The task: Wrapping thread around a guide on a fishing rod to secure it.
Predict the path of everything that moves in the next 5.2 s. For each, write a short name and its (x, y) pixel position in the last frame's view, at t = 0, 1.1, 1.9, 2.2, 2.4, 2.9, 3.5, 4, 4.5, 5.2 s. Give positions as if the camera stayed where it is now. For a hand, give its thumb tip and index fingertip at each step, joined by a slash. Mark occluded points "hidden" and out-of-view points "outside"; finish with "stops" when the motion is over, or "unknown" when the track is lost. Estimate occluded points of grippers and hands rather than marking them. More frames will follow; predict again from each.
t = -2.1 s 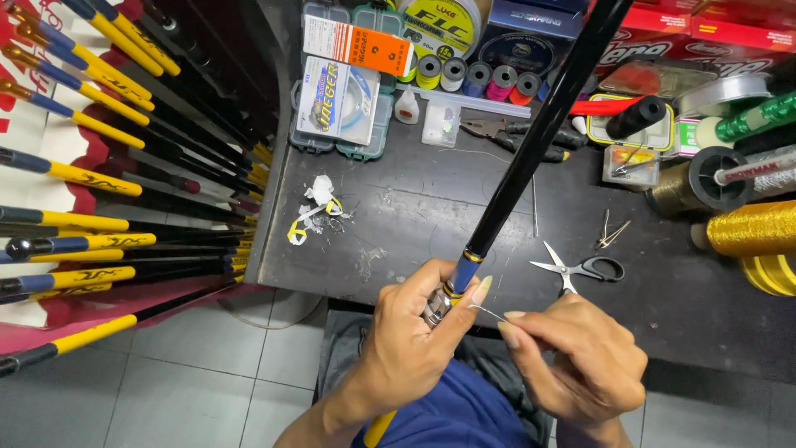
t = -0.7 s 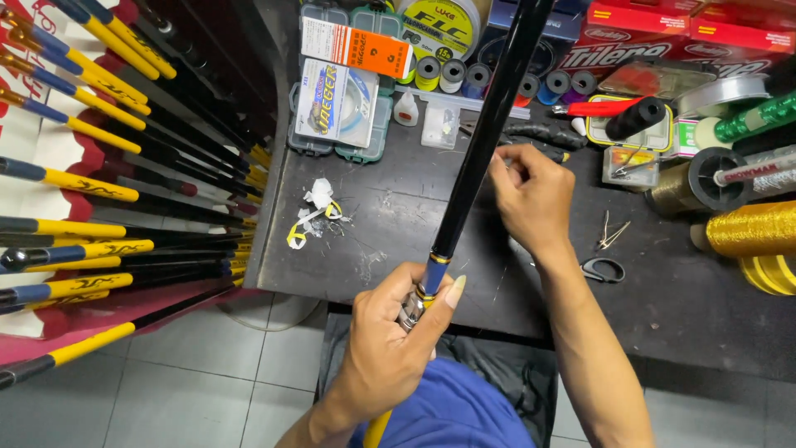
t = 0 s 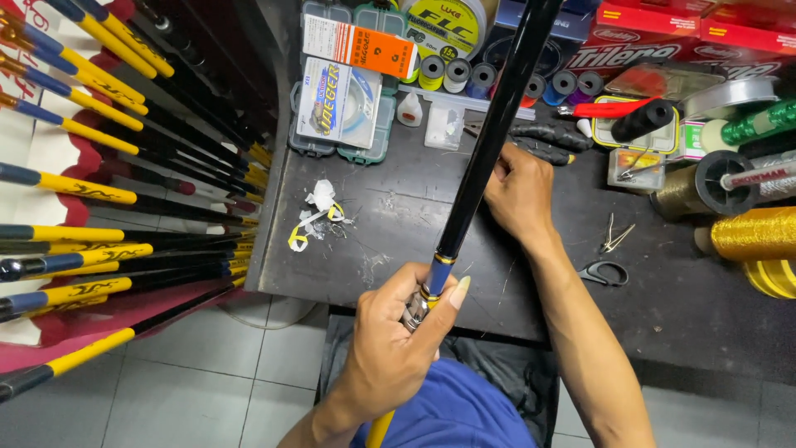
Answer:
black, blue and yellow fishing rod: (454, 233) (479, 239) (478, 240) (476, 242) (463, 240) (442, 237) (450, 239) (479, 234) (508, 228) (527, 229)
thin applicator stick: hidden (494, 319) (480, 319) (481, 318) (496, 293) hidden hidden (473, 153) (487, 203) (516, 310)
left hand: (461, 291)/(452, 302) (476, 299)/(466, 306) (477, 299)/(466, 306) (475, 301)/(465, 309) (469, 301)/(458, 308) (450, 295)/(443, 304) (457, 296)/(449, 304) (477, 294)/(466, 302) (497, 285)/(486, 286) (507, 288)/(493, 280)
right hand: (489, 167)/(505, 180) (512, 329)/(523, 322) (499, 329)/(511, 322) (499, 328)/(511, 321) (523, 299)/(527, 299) (482, 160)/(484, 168) (486, 167)/(501, 184) (493, 167)/(500, 184) (573, 288)/(573, 288) (537, 323)/(546, 321)

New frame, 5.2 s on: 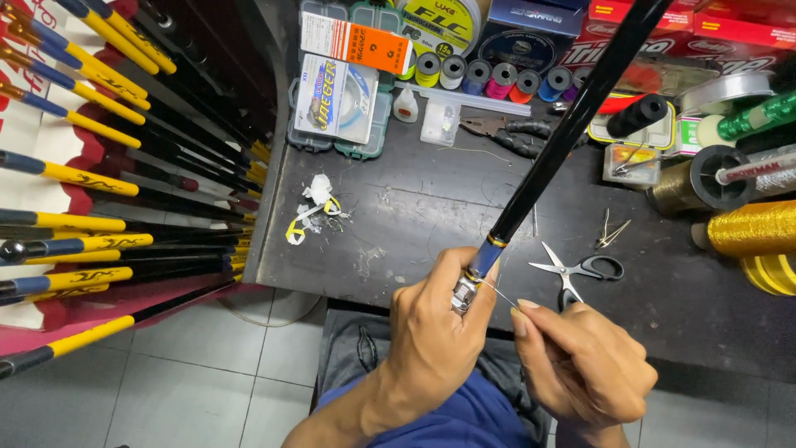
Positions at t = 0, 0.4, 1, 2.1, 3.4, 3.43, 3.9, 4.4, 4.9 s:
black, blue and yellow fishing rod: (514, 215) (511, 215) (451, 219) (477, 213) (519, 227) (520, 228) (527, 232) (527, 232) (518, 229)
thin applicator stick: (501, 295) (501, 295) hidden (470, 146) (512, 317) (512, 317) (517, 315) (512, 309) (520, 302)
left hand: (493, 273)/(480, 266) (489, 274)/(476, 267) (450, 270)/(441, 270) (466, 270)/(458, 271) (492, 324)/(451, 264) (492, 323)/(451, 266) (496, 323)/(455, 270) (497, 322)/(454, 266) (486, 326)/(439, 261)
right hand: (522, 307)/(531, 305) (521, 308)/(531, 307) (494, 157)/(493, 162) (482, 152)/(484, 159) (532, 329)/(545, 323) (531, 329)/(544, 322) (535, 328)/(547, 323) (531, 321)/(542, 316) (550, 314)/(555, 308)

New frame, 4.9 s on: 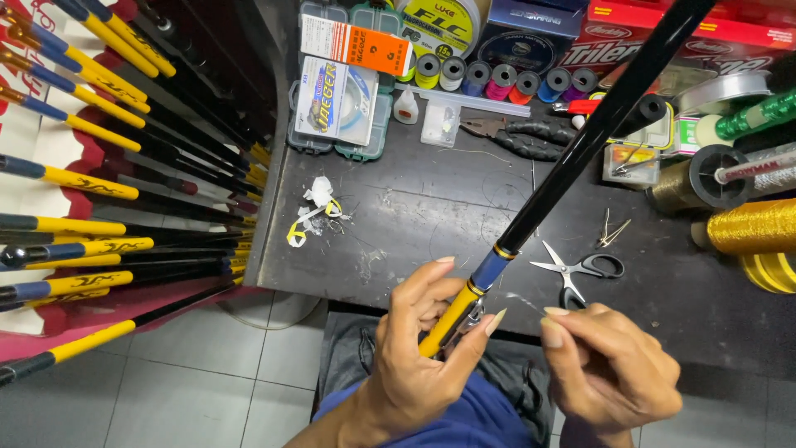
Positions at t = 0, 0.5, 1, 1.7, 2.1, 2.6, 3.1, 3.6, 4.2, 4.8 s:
black, blue and yellow fishing rod: (522, 228) (448, 225) (458, 221) (492, 215) (515, 216) (519, 217) (510, 218) (463, 220) (459, 215) (481, 216)
thin applicator stick: (525, 301) hidden hidden (478, 156) (508, 311) (504, 303) (523, 292) (461, 149) (458, 150) (471, 161)
left hand: (491, 325)/(445, 260) (433, 322)/(380, 258) (440, 325)/(390, 255) (467, 328)/(421, 251) (483, 318)/(435, 250) (486, 322)/(438, 250) (479, 327)/(435, 250) (439, 329)/(398, 253) (435, 325)/(396, 249) (452, 326)/(417, 248)
right hand: (555, 312)/(560, 307) (486, 162)/(496, 181) (476, 152)/(476, 155) (500, 170)/(503, 185) (535, 319)/(547, 317) (530, 314)/(543, 313) (550, 297)/(554, 293) (477, 154)/(478, 160) (476, 154)/(475, 158) (493, 177)/(494, 184)

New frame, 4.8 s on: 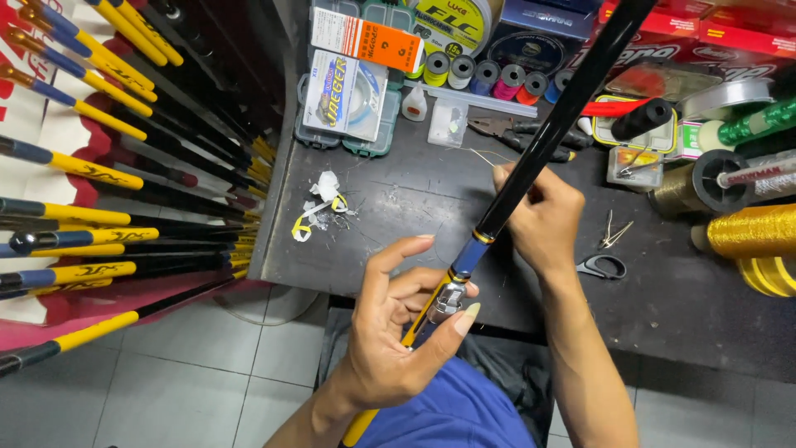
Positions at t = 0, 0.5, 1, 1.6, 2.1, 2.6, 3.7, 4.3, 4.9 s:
black, blue and yellow fishing rod: (499, 212) (509, 221) (508, 220) (499, 220) (490, 232) (498, 238) (532, 239) (537, 231) (532, 238)
thin applicator stick: (483, 158) (502, 309) (506, 311) (508, 185) (509, 131) (507, 138) stops
metal nail clipper: (612, 234) (612, 234) (612, 234) (612, 234) (612, 234) (612, 234) (690, 234) (684, 241) (596, 286)
left hand: (468, 320)/(432, 243) (477, 334)/(440, 251) (475, 335)/(443, 253) (469, 335)/(431, 252) (458, 333)/(434, 266) (470, 334)/(449, 268) (522, 317)/(506, 272) (527, 313)/(510, 285) (522, 320)/(508, 301)
right hand: (502, 174)/(504, 181) (521, 316)/(531, 311) (522, 315)/(535, 311) (559, 276)/(566, 270) (506, 150)/(517, 166) (510, 149)/(524, 180) (690, 222)/(678, 244) (691, 235)/(675, 250) (589, 310)/(581, 298)

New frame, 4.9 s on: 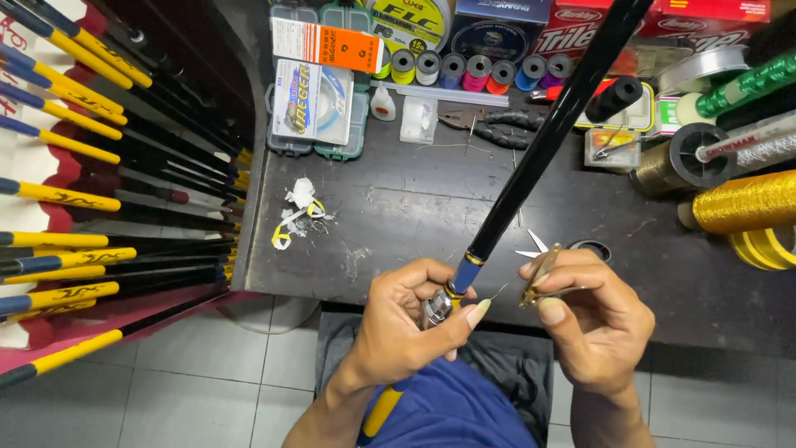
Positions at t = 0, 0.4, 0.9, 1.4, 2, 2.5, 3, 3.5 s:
metal nail clipper: (541, 276) (537, 303) (520, 327) (491, 335) (492, 336) (492, 335) (495, 332) (519, 321)
left hand: (483, 315)/(470, 298) (480, 315)/(470, 319) (470, 328)/(469, 330) (466, 335)/(467, 333) (466, 338)/(468, 334) (468, 337)/(468, 333) (472, 333)/(474, 324) (477, 332)/(475, 331)
right hand: (549, 301)/(543, 289) (557, 328)/(575, 293) (521, 365)/(579, 332) (500, 376)/(545, 352) (504, 377)/(544, 353) (494, 370)/(539, 352) (491, 361)/(541, 348) (522, 351)/(579, 325)

